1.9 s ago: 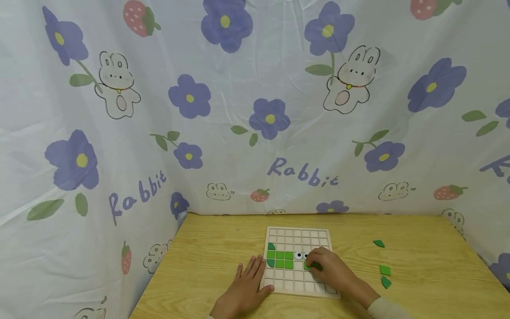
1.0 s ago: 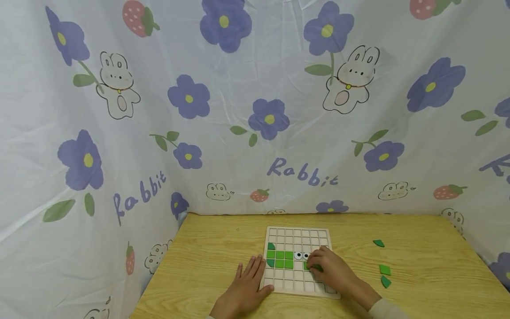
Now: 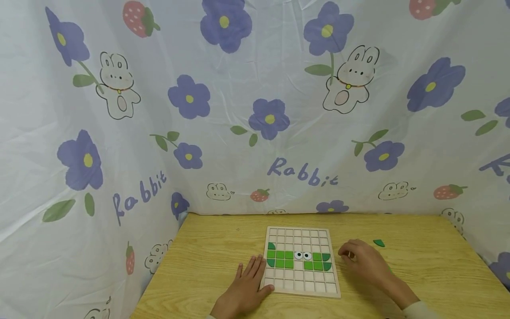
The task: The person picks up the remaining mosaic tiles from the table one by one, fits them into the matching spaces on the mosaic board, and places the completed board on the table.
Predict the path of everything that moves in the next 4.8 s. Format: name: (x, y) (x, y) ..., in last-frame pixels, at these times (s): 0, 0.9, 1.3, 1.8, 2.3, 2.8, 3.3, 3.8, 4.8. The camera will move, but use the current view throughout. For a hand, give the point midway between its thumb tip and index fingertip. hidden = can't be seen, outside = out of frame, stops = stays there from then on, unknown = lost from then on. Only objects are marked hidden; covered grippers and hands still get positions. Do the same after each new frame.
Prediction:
light green square tile: (385, 270) (385, 270) (385, 270) (384, 269) (385, 269) (385, 267) (384, 266) (376, 261) (343, 244)
right hand: (331, 255) (359, 257) (367, 260) (370, 266) (370, 266) (371, 267) (371, 266) (365, 259) (332, 248)

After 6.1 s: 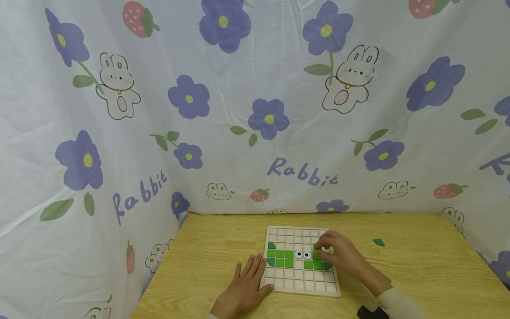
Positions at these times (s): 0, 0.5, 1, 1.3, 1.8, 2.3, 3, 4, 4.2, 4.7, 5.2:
light green square tile: (317, 247) (305, 254) (300, 260) (299, 263) stops
right hand: (308, 249) (296, 255) (290, 262) (289, 264) (290, 265) (291, 264) (307, 252) (357, 239) (362, 239) (368, 241) (368, 241)

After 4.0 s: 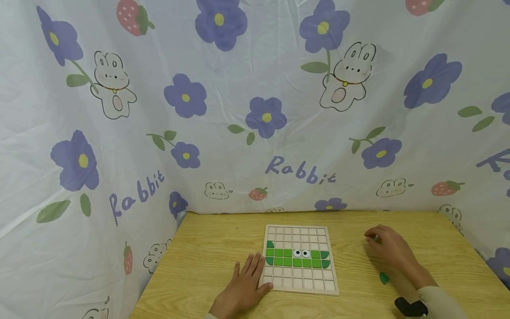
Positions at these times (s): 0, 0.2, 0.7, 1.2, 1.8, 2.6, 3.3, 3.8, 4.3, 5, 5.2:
dark green quarter-circle tile: (377, 239) (377, 239) (376, 240) (376, 242) (376, 242) (360, 237) (341, 237) (321, 245) (301, 254) (283, 264) (279, 267)
right hand: (355, 238) (360, 237) (366, 239) (366, 239) (364, 241) (349, 235) (331, 234) (311, 242) (293, 250) (273, 259) (270, 261)

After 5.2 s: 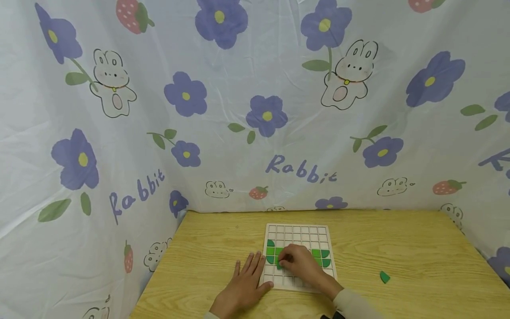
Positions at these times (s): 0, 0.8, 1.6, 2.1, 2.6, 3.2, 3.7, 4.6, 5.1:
dark green quarter-circle tile: (385, 277) (385, 277) (385, 277) (385, 277) (385, 277) (385, 277) (385, 277) (386, 272) (382, 267)
right hand: (271, 260) (269, 265) (270, 265) (289, 254) (318, 247) (351, 249) (368, 256) (371, 271) (369, 266)

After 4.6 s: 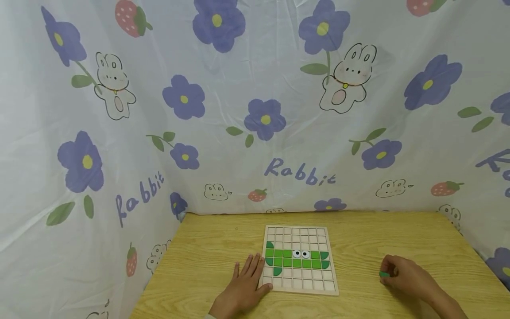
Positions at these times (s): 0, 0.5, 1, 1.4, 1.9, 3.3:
dark green quarter-circle tile: (384, 275) (381, 270) (366, 260) (347, 253) (321, 257) (307, 273)
right hand: (370, 273) (368, 269) (355, 258) (335, 249) (310, 253) (297, 268)

